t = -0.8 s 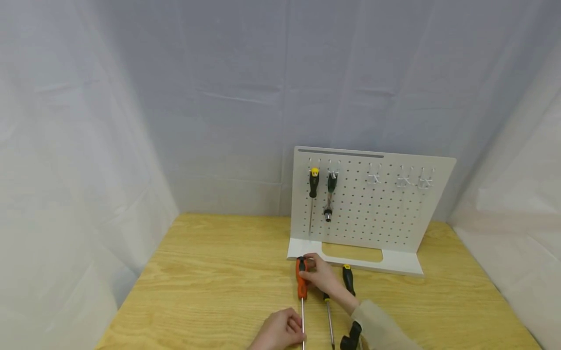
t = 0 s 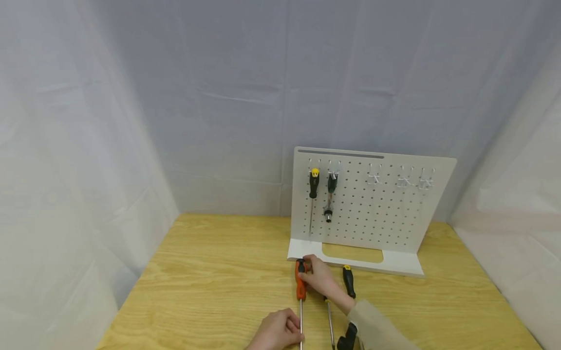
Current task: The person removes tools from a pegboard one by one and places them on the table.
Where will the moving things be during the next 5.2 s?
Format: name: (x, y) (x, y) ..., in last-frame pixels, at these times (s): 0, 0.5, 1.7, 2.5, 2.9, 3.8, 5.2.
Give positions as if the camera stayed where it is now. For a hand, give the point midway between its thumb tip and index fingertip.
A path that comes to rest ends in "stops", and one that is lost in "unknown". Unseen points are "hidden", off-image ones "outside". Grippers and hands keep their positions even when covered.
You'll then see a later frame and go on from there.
left hand: (295, 326) (294, 327) (289, 311) (285, 297) (287, 279) (306, 233) (313, 217)
right hand: (293, 262) (293, 265) (289, 270) (295, 261) (307, 241) (327, 189) (325, 185)

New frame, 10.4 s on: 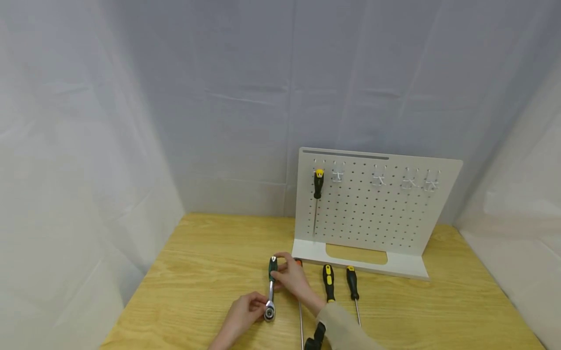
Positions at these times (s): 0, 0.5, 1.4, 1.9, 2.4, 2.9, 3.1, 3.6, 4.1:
left hand: (261, 301) (259, 303) (257, 303) (257, 302) (255, 301) (253, 294) (252, 284) (260, 250) (283, 234)
right hand: (266, 262) (265, 266) (265, 269) (264, 268) (264, 269) (268, 260) (275, 251) (304, 214) (312, 190)

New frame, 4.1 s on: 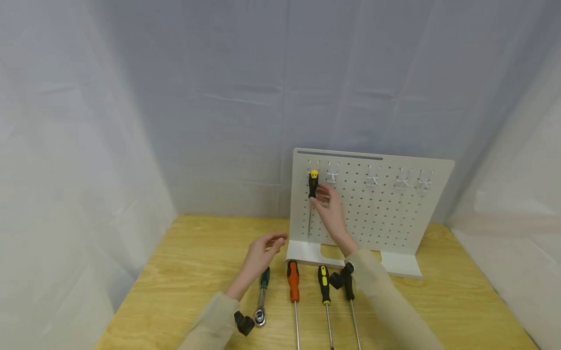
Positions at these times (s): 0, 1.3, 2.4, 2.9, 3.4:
left hand: (278, 235) (302, 230) (306, 236) stops

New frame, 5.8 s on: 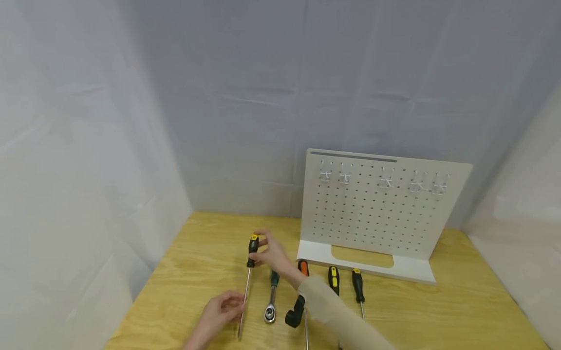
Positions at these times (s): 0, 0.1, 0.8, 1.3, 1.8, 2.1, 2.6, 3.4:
black screwdriver with yellow cap: (250, 268) (247, 270) (247, 281) (247, 286) stops
left hand: (240, 298) (238, 300) (232, 309) (232, 314) (233, 314) (233, 311) (233, 310) (232, 300)
right hand: (246, 242) (243, 244) (244, 256) (244, 261) (245, 261) (246, 261) (246, 260) (249, 257)

